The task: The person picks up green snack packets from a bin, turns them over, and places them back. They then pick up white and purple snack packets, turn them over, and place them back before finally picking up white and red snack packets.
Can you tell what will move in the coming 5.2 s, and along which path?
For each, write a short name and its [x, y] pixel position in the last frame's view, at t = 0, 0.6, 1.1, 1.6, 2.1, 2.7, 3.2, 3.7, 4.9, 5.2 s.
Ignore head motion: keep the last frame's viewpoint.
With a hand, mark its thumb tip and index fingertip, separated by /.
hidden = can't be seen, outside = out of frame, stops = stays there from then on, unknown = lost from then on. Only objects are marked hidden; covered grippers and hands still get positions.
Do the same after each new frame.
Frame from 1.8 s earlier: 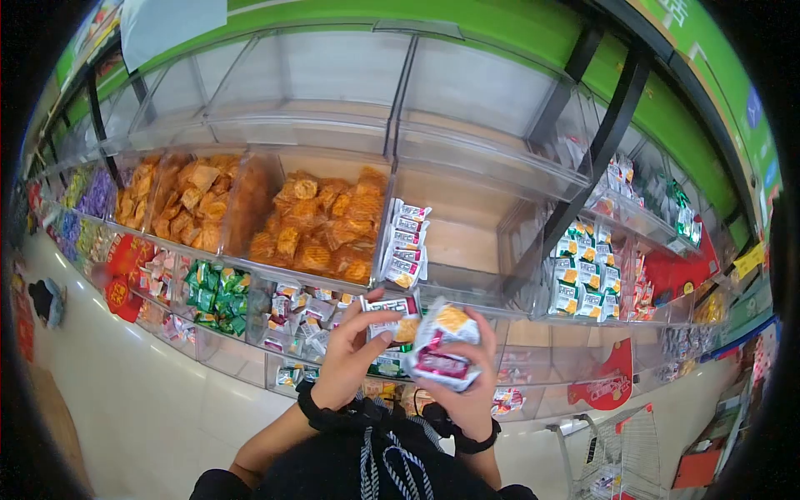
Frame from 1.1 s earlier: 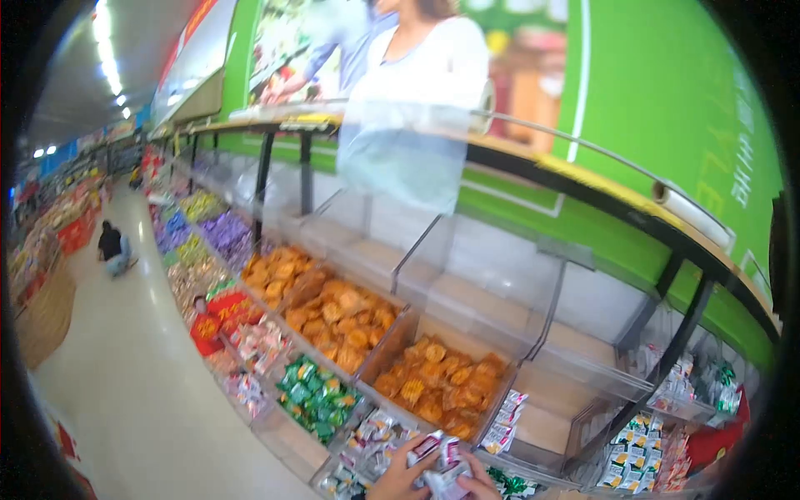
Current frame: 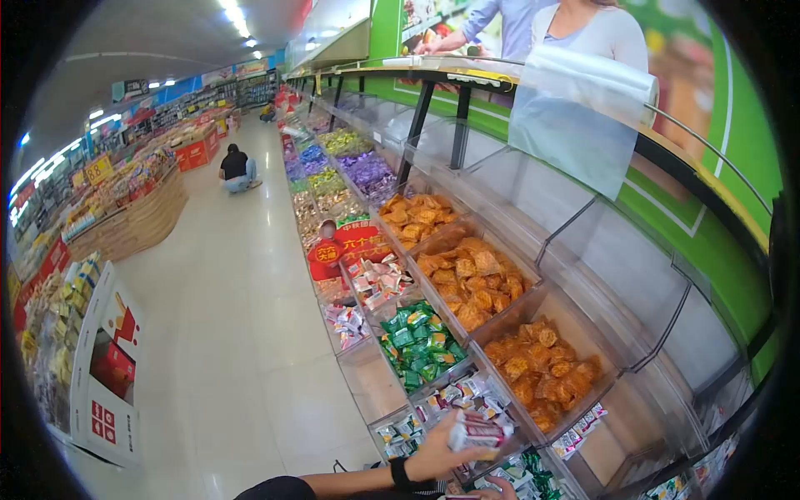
bunch of white and purple snack packets: [475, 432] [157, 465] [309, 476] [431, 448] [488, 444] [499, 458] [513, 461] [514, 463] [539, 451] [548, 445]

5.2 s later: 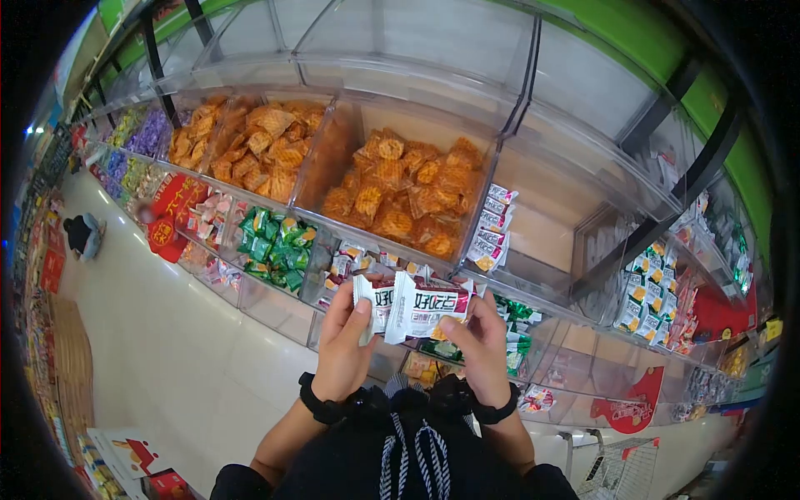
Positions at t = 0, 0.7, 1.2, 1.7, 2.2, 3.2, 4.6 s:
bunch of white and purple snack packets: [415, 309] [432, 298] [451, 321] [534, 237] [497, 250] [491, 259] [491, 259]
white and purple snack packet: hidden hidden hidden hidden hidden [526, 196] [503, 189]
left hand: [366, 300]/[376, 277] [388, 286]/[397, 261] [437, 345]/[441, 287] [422, 311]/[434, 269] [403, 278]/[413, 261] [409, 300]/[419, 283] [303, 321]/[310, 316]
right hand: [442, 323]/[445, 312] [449, 315]/[453, 305] [448, 354]/[466, 306] [526, 262]/[548, 236] [490, 271]/[509, 249] [525, 207]/[528, 180] [342, 273]/[358, 256]

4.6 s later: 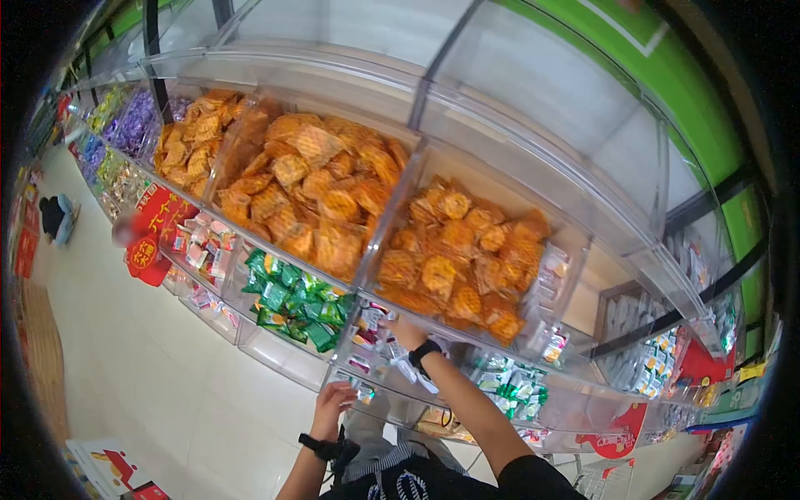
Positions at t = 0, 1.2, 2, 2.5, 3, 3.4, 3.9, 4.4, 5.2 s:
bunch of white and purple snack packets: hidden hidden [524, 402] [572, 407] [560, 402] [549, 416] [551, 417] [544, 417] [542, 412]
left hand: [344, 394]/[349, 385] [352, 383]/[357, 377] [500, 391]/[498, 365] [556, 404]/[555, 366] [563, 427]/[552, 373] [548, 444]/[540, 392] [522, 441]/[520, 396] [523, 434]/[508, 389] [528, 427]/[500, 388]
right hand: [377, 332]/[391, 310] [392, 318]/[397, 309] [543, 421]/[554, 401] [551, 439]/[570, 427] [560, 431]/[576, 409] [552, 438]/[552, 428] [570, 426]/[567, 412] [554, 432]/[553, 429] [542, 441]/[590, 398]

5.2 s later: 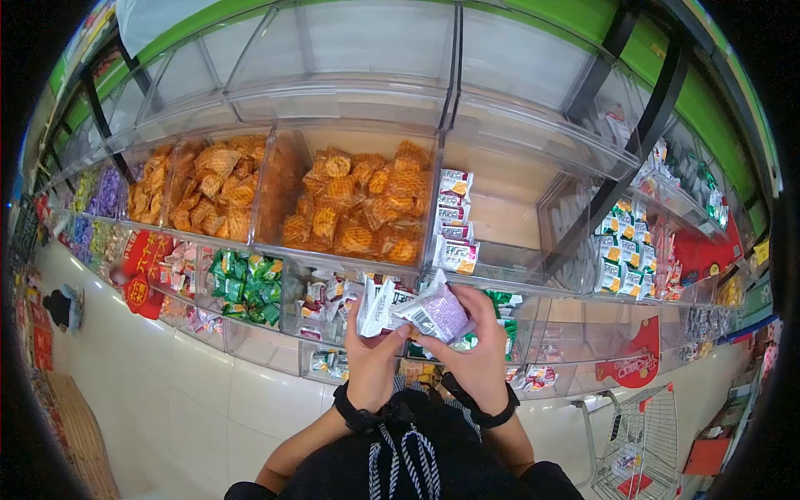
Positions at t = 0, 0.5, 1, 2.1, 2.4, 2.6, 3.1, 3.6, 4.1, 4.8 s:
bunch of white and purple snack packets: [412, 310] [385, 310] [405, 316] [447, 352] [522, 231] [500, 203] [491, 211] stops
left hand: [405, 331]/[369, 295] [393, 335]/[369, 294] [407, 344]/[374, 296] [443, 370]/[440, 312] [432, 330]/[427, 289] [423, 318]/[424, 290] [396, 287]/[400, 270] unknown
right hand: [421, 343]/[463, 282] [393, 364]/[408, 315] [405, 346]/[439, 308] [459, 387]/[450, 312] [517, 262]/[537, 199] [504, 220]/[505, 179] [495, 218]/[506, 189] [489, 211]/[505, 195] [482, 215]/[477, 190] [452, 255]/[447, 225]

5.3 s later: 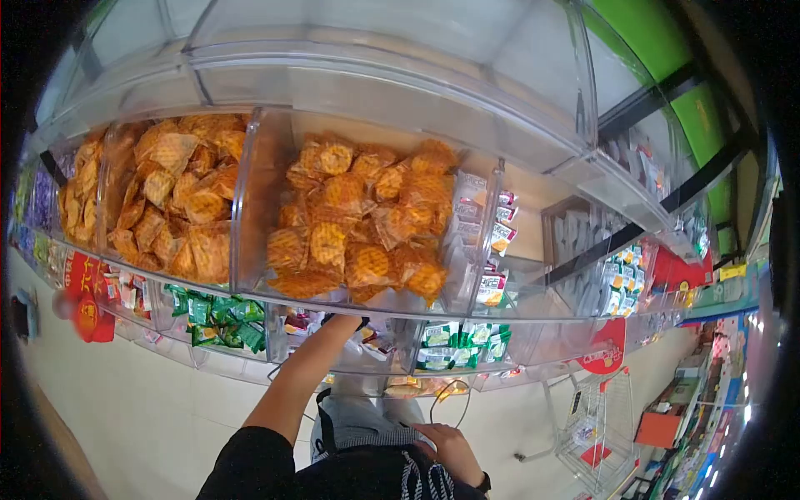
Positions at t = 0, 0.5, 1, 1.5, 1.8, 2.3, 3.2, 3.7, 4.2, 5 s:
bunch of white and red snack packets: hidden hidden hidden [431, 395] [462, 390] [500, 393] [488, 394] [476, 381] [345, 393] [299, 362]
left hand: [377, 302]/[373, 292] [373, 300]/[373, 291] [378, 301]/[383, 288] [430, 412]/[442, 386] [438, 412]/[427, 375] [440, 399]/[471, 388] [476, 402]/[468, 365] [462, 393]/[454, 362] [355, 406]/[326, 381] [309, 379]/[280, 352]
right hand: [418, 444]/[417, 426] [432, 434]/[432, 415] [454, 431]/[458, 411] [444, 426]/[447, 388] [489, 395]/[500, 362] [546, 394]/[553, 366] [483, 426]/[509, 417] [485, 385]/[502, 362] [383, 366]/[389, 355] [381, 327]/[384, 319]

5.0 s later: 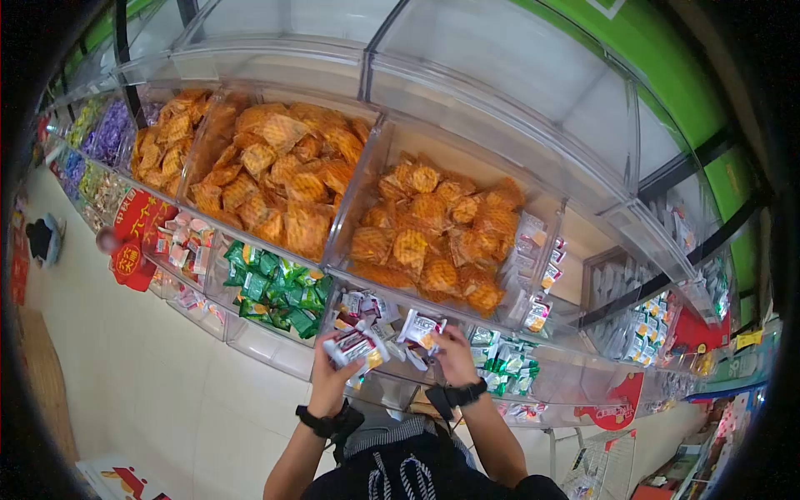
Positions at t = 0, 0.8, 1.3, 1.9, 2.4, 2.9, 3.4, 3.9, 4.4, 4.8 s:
bunch of white and red snack packets: [358, 347] [449, 362] [446, 370] [462, 397] [507, 413] [539, 423] [532, 418] [549, 390] [547, 396] [548, 398]
left hand: [363, 364]/[340, 335] [425, 370]/[407, 346] [430, 366]/[412, 343] [458, 451]/[453, 360] [492, 464]/[482, 359] [527, 471]/[534, 372] [533, 388]/[531, 361] [543, 385]/[524, 351] [539, 421]/[542, 373] [544, 408]/[547, 379]
right hand: [434, 335]/[437, 328] [481, 375]/[502, 349] [464, 402]/[486, 364] [456, 438]/[474, 352] [512, 460]/[544, 360] [522, 476]/[561, 378] [509, 445]/[569, 385] [552, 421]/[561, 356] [560, 397]/[540, 375] [566, 388]/[535, 379]

